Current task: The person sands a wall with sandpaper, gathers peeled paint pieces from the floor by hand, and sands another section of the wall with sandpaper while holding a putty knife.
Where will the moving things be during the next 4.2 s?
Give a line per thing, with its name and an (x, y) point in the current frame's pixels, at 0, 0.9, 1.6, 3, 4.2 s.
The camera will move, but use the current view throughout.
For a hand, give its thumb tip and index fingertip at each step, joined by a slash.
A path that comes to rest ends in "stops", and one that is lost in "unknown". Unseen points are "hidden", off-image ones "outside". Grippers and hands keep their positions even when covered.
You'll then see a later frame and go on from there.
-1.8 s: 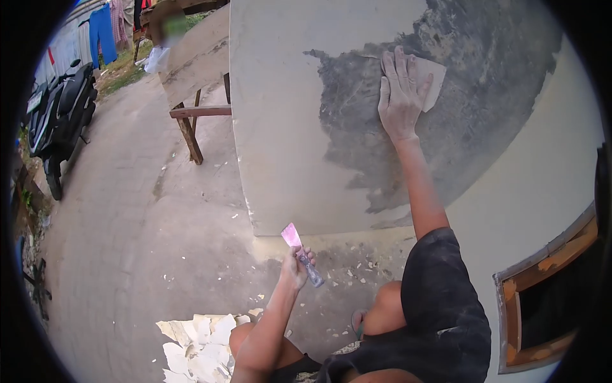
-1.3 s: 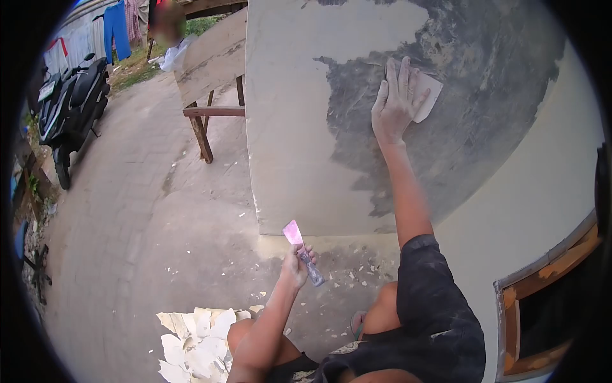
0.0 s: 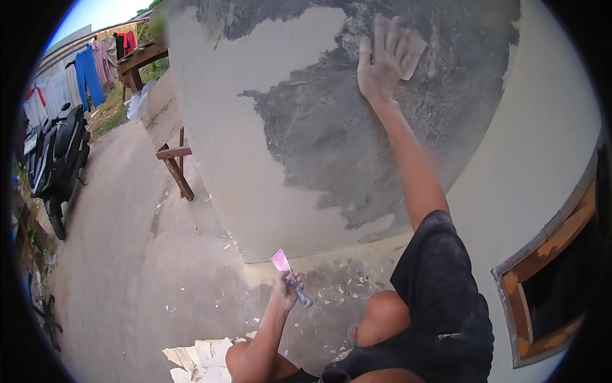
sheet of sandpaper: (404, 52) (416, 1) (444, 45) (186, 1) (218, 42)
putty knife with pink blade: (290, 277) (280, 274) (281, 271) (282, 271) (273, 269)
left hand: (287, 272)/(290, 272) (276, 267)/(279, 267) (279, 265)/(283, 266) (279, 264)/(284, 264) (271, 262)/(275, 262)
right hand: (376, 41)/(389, 20) (454, 15)/(461, 8) (425, 8)/(444, 7) outside (208, 77)/(186, 60)

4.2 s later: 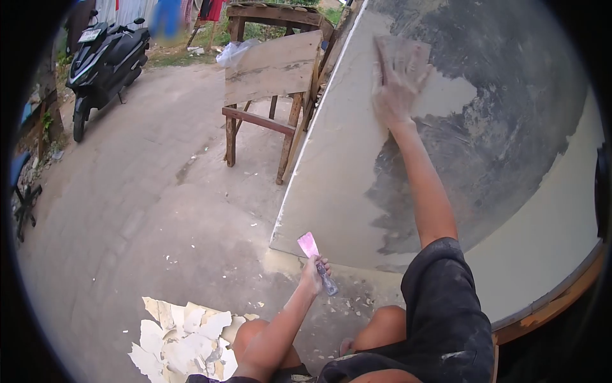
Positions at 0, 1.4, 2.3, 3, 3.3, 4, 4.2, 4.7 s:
sheet of sandpaper: (403, 61) (317, 199) (453, 107) (390, 167) (356, 198) (449, 126) (458, 127) (495, 124)
right hand: (375, 80)/(371, 56) (327, 201)/(306, 193) (450, 103)/(449, 90) (376, 181)/(371, 166) (365, 198)/(354, 188) (431, 130)/(444, 115) (433, 135)/(438, 116) (469, 117)/(479, 101)

